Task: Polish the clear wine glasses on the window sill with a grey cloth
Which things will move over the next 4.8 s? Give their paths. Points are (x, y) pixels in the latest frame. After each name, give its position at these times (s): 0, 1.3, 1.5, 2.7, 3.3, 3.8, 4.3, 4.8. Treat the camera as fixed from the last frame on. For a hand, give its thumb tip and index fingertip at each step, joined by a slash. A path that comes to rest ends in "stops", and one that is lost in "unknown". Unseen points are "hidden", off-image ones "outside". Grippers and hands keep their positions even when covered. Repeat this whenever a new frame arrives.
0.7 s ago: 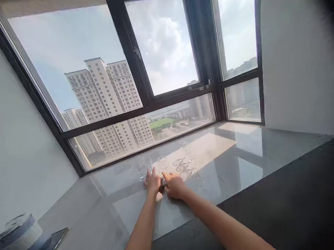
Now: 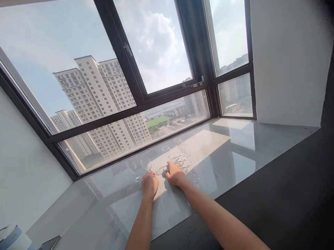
grey cloth: (168, 170) (166, 171) (166, 170) (168, 163) (167, 164) (165, 170) (171, 160) (167, 164)
clear wine glass: (161, 170) (160, 170) (160, 169) (161, 166) (160, 168) (160, 171) (161, 165) (160, 163)
left hand: (154, 177)/(156, 176) (153, 176)/(151, 172) (153, 175)/(152, 171) (153, 175)/(156, 175) (152, 176)/(156, 173) (152, 179)/(157, 178) (159, 173)/(162, 176) (165, 175)/(164, 171)
right hand: (169, 172)/(167, 164) (169, 171)/(168, 162) (168, 170)/(168, 161) (171, 167)/(168, 156) (168, 168)/(166, 157) (168, 174)/(163, 162) (173, 162)/(173, 154) (169, 166)/(168, 158)

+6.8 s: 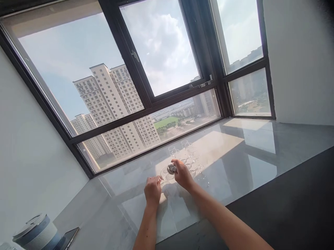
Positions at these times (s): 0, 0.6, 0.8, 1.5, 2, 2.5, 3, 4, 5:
grey cloth: (172, 169) (172, 173) (172, 173) (174, 178) (173, 170) (168, 175) (215, 156) (209, 161) (212, 159)
clear wine glass: (166, 175) (168, 175) (168, 175) (168, 177) (164, 175) (159, 174) (169, 175) (172, 172) (181, 165)
left hand: (158, 180)/(161, 181) (161, 183)/(164, 179) (162, 183)/(166, 180) (165, 185)/(160, 192) (160, 180)/(158, 190) (168, 180)/(170, 184) (177, 188)/(178, 190) (182, 174)/(183, 177) (190, 192)/(188, 178)
right hand: (178, 173)/(171, 164) (174, 178)/(170, 167) (173, 176)/(170, 166) (174, 178)/(168, 168) (173, 171)/(171, 160) (168, 176)/(167, 163) (217, 159)/(216, 150) (211, 163)/(210, 150) (216, 160)/(212, 152)

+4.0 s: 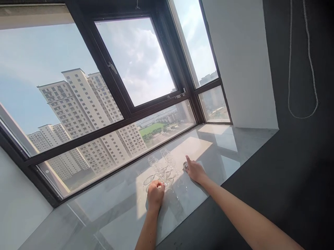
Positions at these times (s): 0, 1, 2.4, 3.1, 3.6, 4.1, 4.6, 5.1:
clear wine glass: (156, 170) (156, 170) (156, 170) (157, 170) (150, 178) (122, 191) (119, 193) (113, 200)
clear wine glass: (151, 183) (160, 175) (122, 183) stops
left hand: (162, 183)/(163, 187) (169, 201)/(167, 186) (131, 191)/(129, 190) (166, 185)/(164, 175) (163, 195)/(163, 184) (133, 204)/(133, 198) (129, 202)/(129, 197) (152, 210)/(149, 202)

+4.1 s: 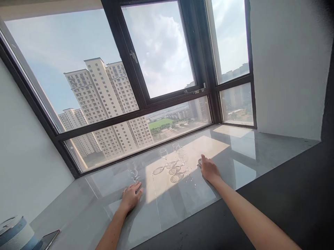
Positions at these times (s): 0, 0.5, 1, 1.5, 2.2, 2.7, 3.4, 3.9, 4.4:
clear wine glass: (135, 176) (132, 176) (130, 181) stops
clear wine glass: (184, 167) (184, 167) (184, 167) (183, 164) (126, 192) (122, 192) (124, 189) stops
clear wine glass: (180, 160) (180, 160) (180, 160) (180, 160) (180, 160) (180, 160) (179, 155) (173, 175) (142, 173)
left hand: (141, 190)/(142, 184) (137, 186)/(137, 182) (160, 198)/(157, 191) (194, 177)/(191, 169) (136, 211)/(137, 199) (131, 207)/(133, 203) (191, 170)/(186, 162) (185, 199)/(185, 190) (154, 184)/(155, 183)

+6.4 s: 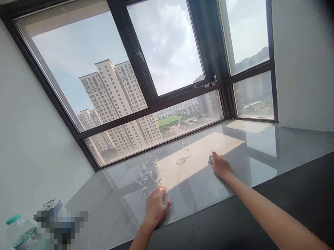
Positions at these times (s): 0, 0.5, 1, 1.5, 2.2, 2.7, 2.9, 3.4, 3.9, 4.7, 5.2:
clear wine glass: (156, 176) (155, 169) stops
clear wine glass: (186, 147) (186, 147) (186, 147) (186, 147) (185, 156) (161, 178) (158, 177) stops
left hand: (169, 199)/(166, 188) (166, 180)/(162, 174) (166, 180)/(163, 177) (194, 166)/(190, 157) (196, 173)/(193, 165) (172, 199)/(171, 188) (168, 195)/(165, 186) (166, 193)/(167, 199) (168, 195)/(167, 206) stops

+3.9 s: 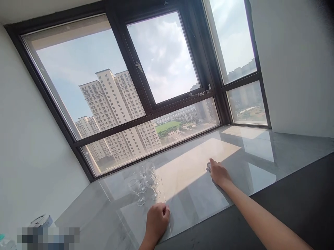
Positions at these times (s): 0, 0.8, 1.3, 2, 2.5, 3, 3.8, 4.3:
grey cloth: (209, 167) (209, 167) (209, 167) (209, 168) (209, 167) (188, 176) (186, 170) (180, 181)
clear wine glass: (156, 187) (156, 187) (156, 187) (156, 183) (177, 172) (171, 171) (176, 181) (174, 183)
left hand: (166, 206)/(165, 218) (166, 206)/(165, 218) (167, 206)/(165, 218) (157, 190)/(156, 189) (176, 178)/(177, 182) (170, 178)/(170, 174) (171, 183)/(175, 185) (166, 182)/(171, 181)
right hand: (212, 168)/(210, 161) (211, 169)/(209, 159) (212, 168)/(210, 157) (213, 167)/(210, 156) (215, 169)/(210, 156) (193, 179)/(185, 166) (190, 174)/(185, 162) (183, 183)/(179, 167)

